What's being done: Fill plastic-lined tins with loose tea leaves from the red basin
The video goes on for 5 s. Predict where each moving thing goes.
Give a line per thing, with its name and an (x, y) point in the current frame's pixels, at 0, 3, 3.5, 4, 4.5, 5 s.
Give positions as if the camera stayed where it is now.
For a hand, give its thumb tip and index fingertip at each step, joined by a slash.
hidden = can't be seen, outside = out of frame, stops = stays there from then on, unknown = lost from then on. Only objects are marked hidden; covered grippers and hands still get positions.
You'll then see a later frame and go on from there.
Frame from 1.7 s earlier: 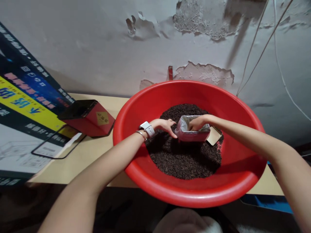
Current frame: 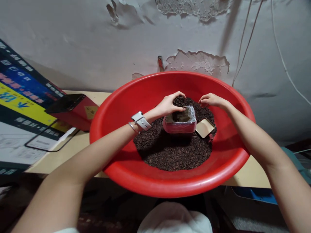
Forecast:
plastic-lined red tin: (180, 122) (182, 108) stops
left hand: (185, 110)/(186, 99) (171, 107)/(174, 111) (173, 101)/(178, 116) (189, 155)/(185, 137) (185, 149)/(191, 137) (193, 93)/(193, 80)
right hand: (202, 102)/(198, 104) (204, 116)/(204, 112) (192, 106)/(191, 106) (199, 91)/(198, 89) (201, 93)/(200, 92) (202, 92)/(202, 92)

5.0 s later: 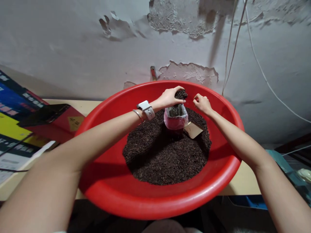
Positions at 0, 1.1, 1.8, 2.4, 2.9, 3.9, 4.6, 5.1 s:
left hand: (185, 102)/(185, 90) (156, 121)/(157, 121) (156, 118)/(158, 119) (156, 115)/(158, 117) (156, 116)/(158, 117) (155, 117)/(157, 118) (156, 123)/(157, 121) (158, 155)/(164, 132)
right hand: (194, 101)/(194, 100) (188, 167)/(176, 148) (179, 153)/(170, 146) (174, 104)/(176, 94) unknown

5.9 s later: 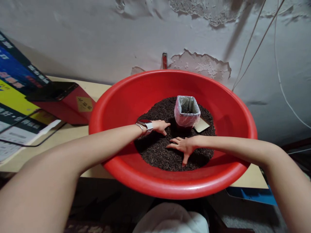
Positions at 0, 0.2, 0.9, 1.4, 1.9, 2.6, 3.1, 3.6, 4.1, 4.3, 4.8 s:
right hand: (185, 168)/(166, 149) (181, 161)/(167, 145) (181, 102)/(179, 99) (184, 100)/(185, 98) (184, 107)/(182, 100) (194, 164)/(179, 139) (183, 156)/(175, 142) (172, 117)/(171, 112) (186, 99)/(187, 96) (188, 96)/(190, 98) (189, 102)/(186, 94)

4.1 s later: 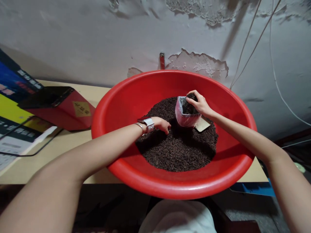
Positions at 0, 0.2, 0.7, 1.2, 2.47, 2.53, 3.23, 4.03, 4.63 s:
left hand: (167, 135)/(170, 131) (168, 135)/(170, 132) (166, 134)/(168, 132) (166, 134)/(168, 133) (166, 135)/(169, 132) (166, 135)/(170, 132) (168, 139)/(171, 131) (173, 138)/(174, 133) (190, 101)/(191, 99)
right hand: (187, 99)/(187, 97) (188, 97)/(190, 98) (190, 102)/(186, 95) (176, 137)/(167, 131) (173, 139)/(166, 131) (173, 130)/(168, 124) (188, 99)/(187, 92) (192, 95)/(191, 93) (198, 91)/(195, 90)

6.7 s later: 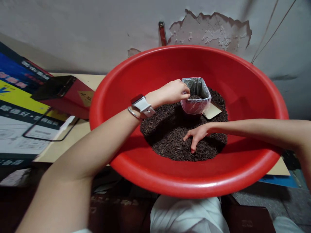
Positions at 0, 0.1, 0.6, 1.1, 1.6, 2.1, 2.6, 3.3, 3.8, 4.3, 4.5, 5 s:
left hand: (190, 96)/(189, 98) (189, 91)/(190, 92) (180, 69)/(181, 71) (179, 84)/(180, 84) (181, 83)/(180, 82) (184, 84)/(182, 83) (183, 83)/(182, 82) (179, 78)/(180, 77) stops

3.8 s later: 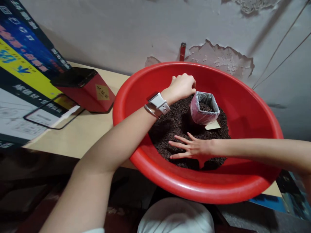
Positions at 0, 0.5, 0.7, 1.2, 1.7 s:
right hand: (200, 166)/(169, 156) (188, 160)/(172, 151) (197, 157)/(184, 149) (205, 95)/(206, 86) (207, 91)/(209, 83)

